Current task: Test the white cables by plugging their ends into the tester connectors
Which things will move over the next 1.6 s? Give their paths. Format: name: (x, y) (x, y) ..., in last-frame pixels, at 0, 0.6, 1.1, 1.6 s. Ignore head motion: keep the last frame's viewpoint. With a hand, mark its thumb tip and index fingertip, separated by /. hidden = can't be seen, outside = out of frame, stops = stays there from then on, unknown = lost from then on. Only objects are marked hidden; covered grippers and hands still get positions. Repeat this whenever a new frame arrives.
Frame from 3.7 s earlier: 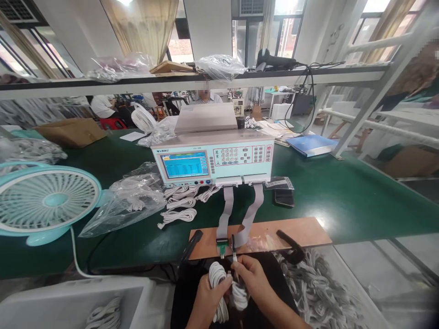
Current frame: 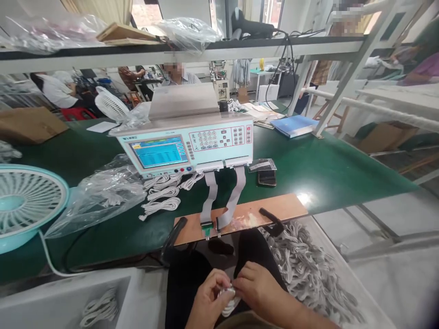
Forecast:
coiled white cable: (229, 301) outside (221, 278) (219, 263)
left hand: (233, 291)/(230, 292) outside/(223, 325) (218, 262)/(215, 267) (212, 259)/(215, 250)
right hand: (237, 288)/(238, 292) (241, 326)/outside (224, 256)/(224, 261) (219, 243)/(222, 250)

